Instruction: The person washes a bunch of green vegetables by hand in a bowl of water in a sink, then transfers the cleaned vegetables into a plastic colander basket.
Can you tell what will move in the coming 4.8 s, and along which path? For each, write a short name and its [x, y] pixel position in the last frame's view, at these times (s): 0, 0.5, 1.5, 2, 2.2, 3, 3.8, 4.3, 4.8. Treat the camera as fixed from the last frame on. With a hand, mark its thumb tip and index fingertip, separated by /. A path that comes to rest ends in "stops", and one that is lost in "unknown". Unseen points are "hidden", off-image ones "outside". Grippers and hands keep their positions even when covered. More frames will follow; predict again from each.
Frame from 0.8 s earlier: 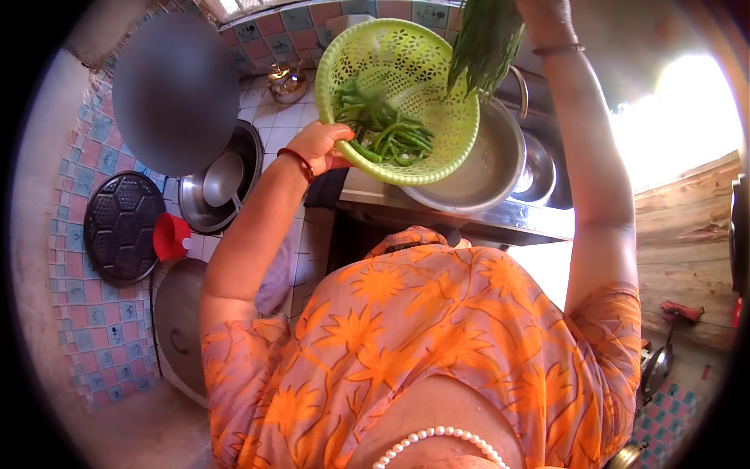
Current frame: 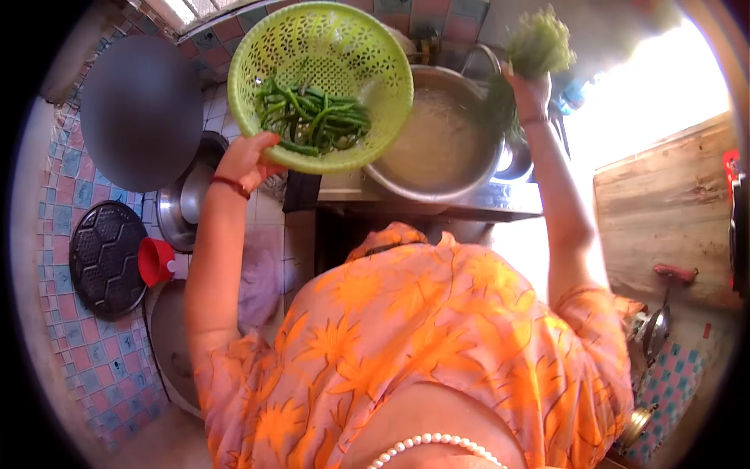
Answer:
green plastic colander basket: [321, 87] [317, 86] [314, 88] [314, 87] [313, 87] [333, 89] [324, 116] [305, 129] [198, 162]
bunch of green chives: [526, 70] [506, 48] [496, 22] [507, 26] [505, 61] [315, 66] [323, 101] [291, 115] [188, 154]
pile of green chili peppers: [312, 117] [308, 118] [303, 116] [303, 117] [304, 116] [330, 128] [321, 165] [319, 172] [214, 201]
left hand: [274, 131]/[278, 129] [269, 131]/[274, 128] [270, 134]/[274, 130] [269, 134]/[273, 129] [270, 133]/[274, 128] [285, 139]/[292, 132] [282, 165]/[287, 159] [275, 186]/[278, 178] [193, 220]/[196, 212]
right hand: [503, 55]/[521, 43] [489, 35]/[501, 20] outside [500, 5]/outside [484, 47]/[496, 38] [318, 84]/[315, 43] [343, 75]/[335, 47] [497, 84]/[490, 79] [462, 126]/[449, 117]

